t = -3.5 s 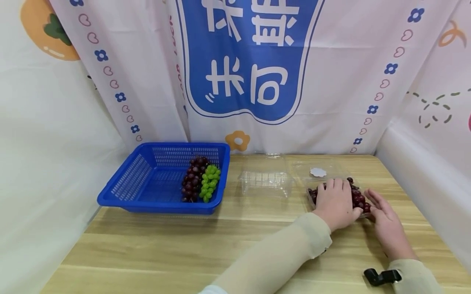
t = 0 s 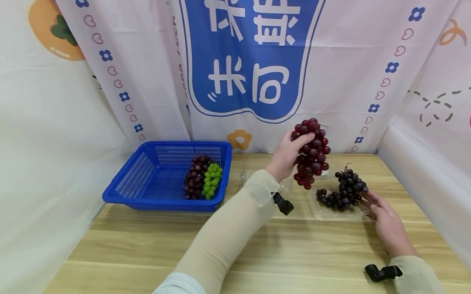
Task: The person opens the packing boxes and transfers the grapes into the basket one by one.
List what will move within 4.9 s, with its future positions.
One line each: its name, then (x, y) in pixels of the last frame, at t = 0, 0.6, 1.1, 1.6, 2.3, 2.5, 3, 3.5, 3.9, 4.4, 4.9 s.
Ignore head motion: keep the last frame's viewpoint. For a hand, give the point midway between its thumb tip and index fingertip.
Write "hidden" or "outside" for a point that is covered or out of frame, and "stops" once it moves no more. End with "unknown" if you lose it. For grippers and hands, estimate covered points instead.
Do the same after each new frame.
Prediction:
red grape bunch: (311, 152) (254, 128) (197, 127) (174, 146) (176, 165) (181, 167) (182, 167) (176, 168) stops
left hand: (306, 131) (255, 108) (200, 109) (170, 132) (172, 158) (175, 161) (175, 157) (175, 148) (176, 145) (186, 135) (211, 131)

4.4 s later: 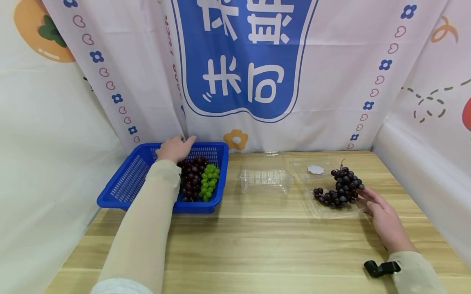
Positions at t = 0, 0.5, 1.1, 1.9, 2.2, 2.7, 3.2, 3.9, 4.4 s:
black grape bunch: (342, 188) (342, 188) (342, 188) (342, 188) (344, 187) (345, 187) (347, 186) (354, 176) (309, 135)
left hand: (182, 136) (207, 131) (246, 134) (334, 166) (339, 172) (340, 177) (343, 178) (346, 158) (298, 114)

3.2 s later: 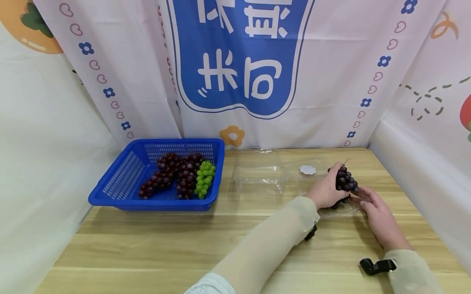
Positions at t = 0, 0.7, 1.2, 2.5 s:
black grape bunch: (343, 184) (350, 174) (307, 133) (148, 136)
left hand: (339, 176) (342, 156) (295, 111) (147, 127)

